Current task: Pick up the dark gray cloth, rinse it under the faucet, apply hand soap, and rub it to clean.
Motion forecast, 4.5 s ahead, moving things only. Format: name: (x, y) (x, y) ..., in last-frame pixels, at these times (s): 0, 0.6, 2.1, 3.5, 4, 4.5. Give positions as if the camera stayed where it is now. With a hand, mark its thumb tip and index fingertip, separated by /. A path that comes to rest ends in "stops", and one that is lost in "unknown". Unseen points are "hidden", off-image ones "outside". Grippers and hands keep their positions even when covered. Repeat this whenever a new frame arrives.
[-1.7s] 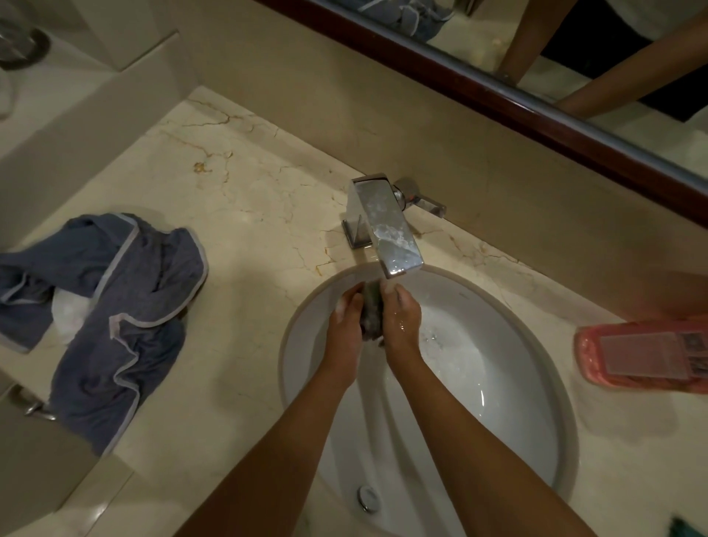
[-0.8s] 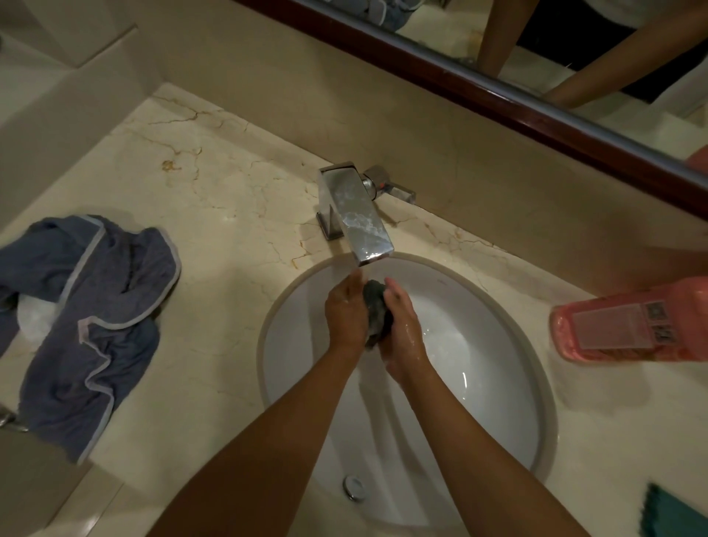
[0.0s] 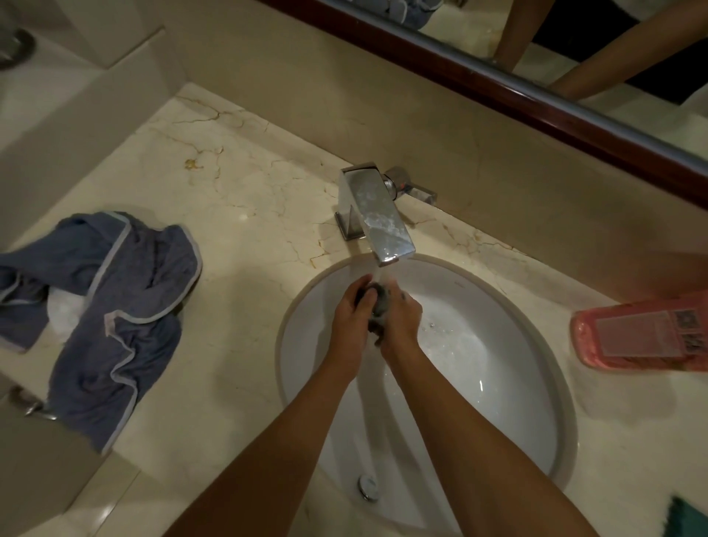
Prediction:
dark gray cloth: (377, 308) (384, 311) (381, 304) (392, 313) (397, 318) (384, 308)
left hand: (371, 292)/(373, 277) (374, 281)/(386, 293) (365, 285)/(370, 284) (374, 276)/(390, 285) (378, 287)/(388, 290) (366, 284)/(369, 286)
right hand: (389, 279)/(372, 292) (394, 294)/(378, 288) (401, 292)/(396, 283) (397, 293)/(382, 290) (409, 290)/(401, 293) (418, 276)/(413, 280)

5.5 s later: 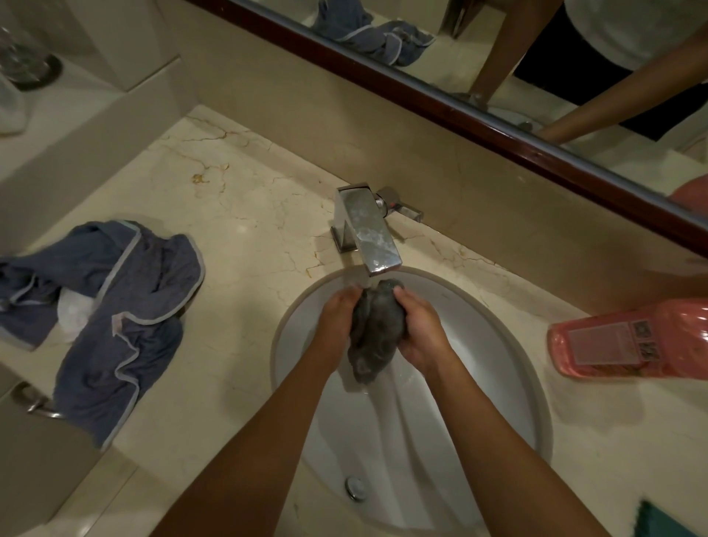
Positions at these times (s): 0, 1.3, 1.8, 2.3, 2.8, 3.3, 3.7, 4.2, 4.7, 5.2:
dark gray cloth: (376, 327) (368, 323) (363, 330) (353, 310) (361, 313) (351, 311) (352, 316) (360, 311) (382, 313) (392, 317)
left hand: (360, 288)/(370, 297) (352, 292)/(347, 288) (357, 297)/(365, 312) (328, 278)/(344, 283) (346, 295)/(344, 278) (332, 299)/(331, 282) (338, 300)/(331, 284) (354, 303)/(337, 280) (355, 294)/(368, 286) (364, 298)/(371, 293)
right hand: (393, 289)/(378, 289) (378, 285)/(368, 292) (383, 292)/(364, 299) (380, 309)/(361, 312) (389, 289)/(375, 286) (380, 295)/(366, 294) (371, 283)/(357, 296) (382, 289)/(374, 284) (387, 309)/(393, 290) (412, 305)/(409, 296)

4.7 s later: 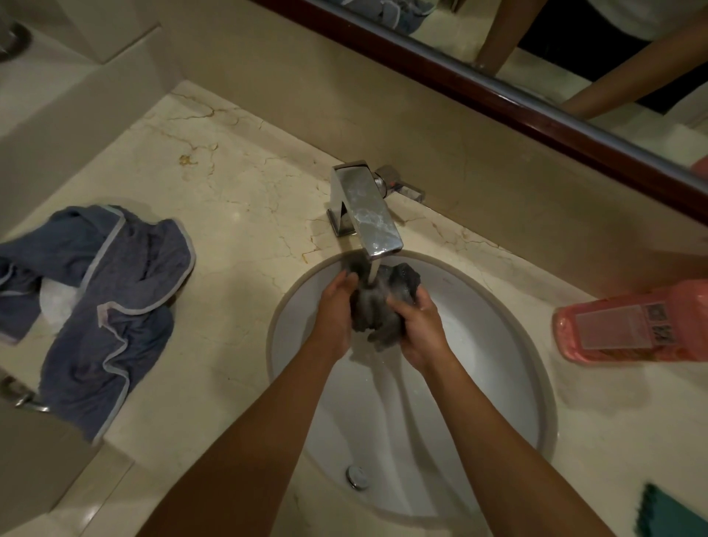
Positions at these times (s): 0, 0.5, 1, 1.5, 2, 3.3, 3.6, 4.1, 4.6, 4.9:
dark gray cloth: (382, 299) (392, 303) (397, 303) (385, 305) (363, 299) (358, 290) (357, 286) (369, 298) (374, 304) (374, 308)
left hand: (353, 280)/(366, 271) (363, 284)/(370, 279) (368, 284)/(371, 270) (355, 274)/(363, 268) (357, 275)/(366, 287) (330, 272)/(333, 266) (331, 275)/(334, 265) (351, 272)/(350, 265) (364, 273)/(380, 287) (354, 266)/(368, 270)
right hand: (388, 294)/(394, 275) (414, 291)/(410, 281) (415, 294)/(413, 280) (408, 291)/(406, 282) (386, 273)/(367, 269) (385, 275)/(377, 267) (387, 279)/(382, 273) (388, 276)/(381, 273) (386, 280)/(370, 293) (386, 275)/(371, 286)

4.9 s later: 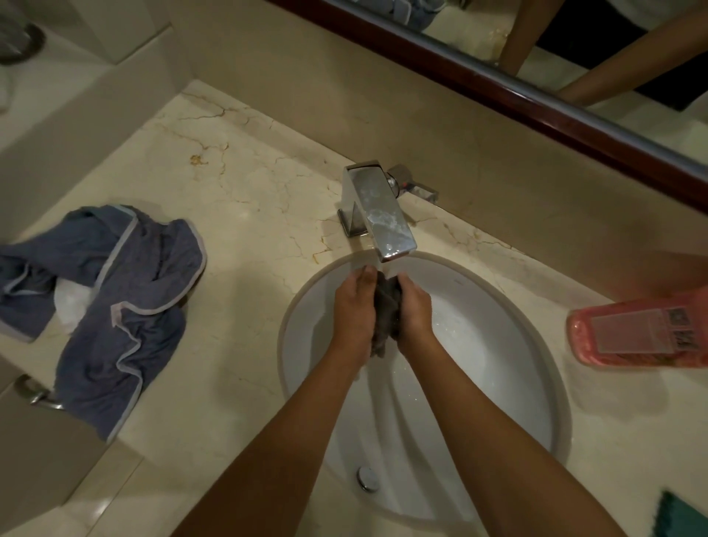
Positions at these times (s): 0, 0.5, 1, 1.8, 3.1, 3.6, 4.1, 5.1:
dark gray cloth: (385, 309) (387, 307) (387, 309) (364, 293) (374, 290) (383, 303) (381, 290) (391, 298)
left hand: (366, 267)/(379, 271) (360, 281)/(354, 297) (392, 291)/(391, 300) (350, 271)/(369, 263) (373, 284)/(366, 280) (379, 287)/(370, 273) (370, 285)/(371, 269) (381, 289)/(368, 271)
right hand: (397, 275)/(382, 287) (394, 276)/(379, 284) (402, 258)/(382, 276) (394, 277)/(358, 289) (397, 271)/(385, 263) (396, 280)/(390, 275) (383, 297)/(387, 275) (405, 284)/(415, 264)

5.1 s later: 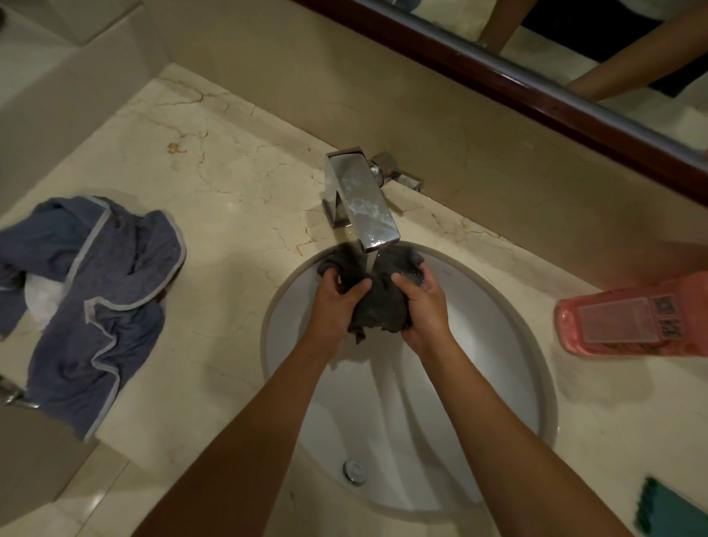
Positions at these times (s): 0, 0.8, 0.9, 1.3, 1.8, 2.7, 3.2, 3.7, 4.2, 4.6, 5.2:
dark gray cloth: (377, 290) (376, 287) (378, 286) (385, 275) (380, 284) (360, 281) (352, 281) (363, 279) (364, 282) (362, 296) (369, 304)
left hand: (367, 281)/(355, 263) (366, 270)/(369, 266) (366, 268)/(369, 268) (363, 258)/(369, 252) (360, 256)/(374, 254) (348, 276)/(345, 257) (333, 267)/(336, 254) (345, 267)/(342, 249) (357, 272)/(348, 251) (345, 270)/(368, 268) (346, 276)/(368, 293)
right hand: (392, 276)/(402, 255) (386, 277)/(380, 271) (396, 270)/(390, 265) (395, 272)/(402, 250) (392, 274)/(393, 260) (385, 263)/(370, 256) (364, 281)/(365, 263) (383, 272)/(380, 259) (385, 272)/(377, 275) (372, 267)/(359, 267) (380, 275)/(369, 270)

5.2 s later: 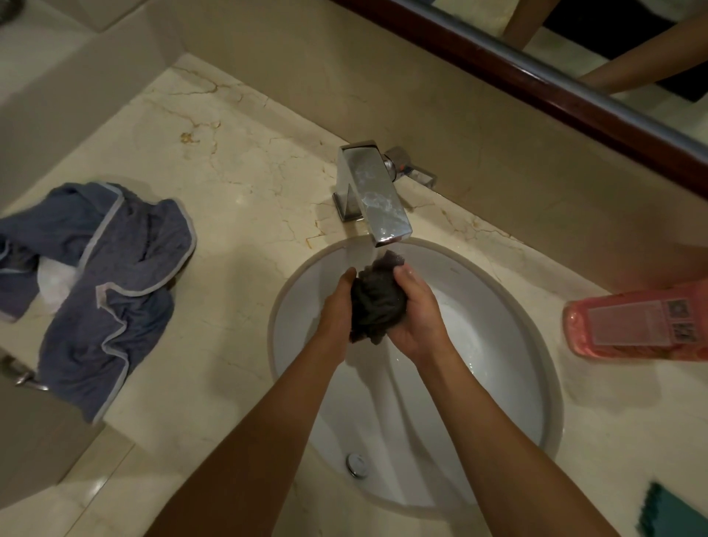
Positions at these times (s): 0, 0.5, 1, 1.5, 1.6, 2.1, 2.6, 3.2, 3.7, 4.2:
dark gray cloth: (377, 299) (382, 299) (361, 290) (368, 297) (369, 294) (375, 296) (388, 300) (375, 302) (398, 289) (371, 294)
left hand: (355, 270)/(375, 288) (362, 266)/(373, 259) (334, 262)/(354, 250) (347, 268)/(367, 270) (348, 268)/(362, 272) (362, 266)/(373, 255) (375, 256)/(393, 266) (359, 266)/(363, 256) (363, 263)/(378, 275) (334, 260)/(364, 257)
right hand: (390, 270)/(378, 265) (399, 276)/(386, 278) (380, 259)/(362, 263) (387, 261)/(375, 266) (381, 265)/(383, 263) (381, 277)/(383, 271) (403, 270)/(389, 280) (378, 282)/(382, 270) (417, 269)/(404, 262) (399, 280)/(383, 296)

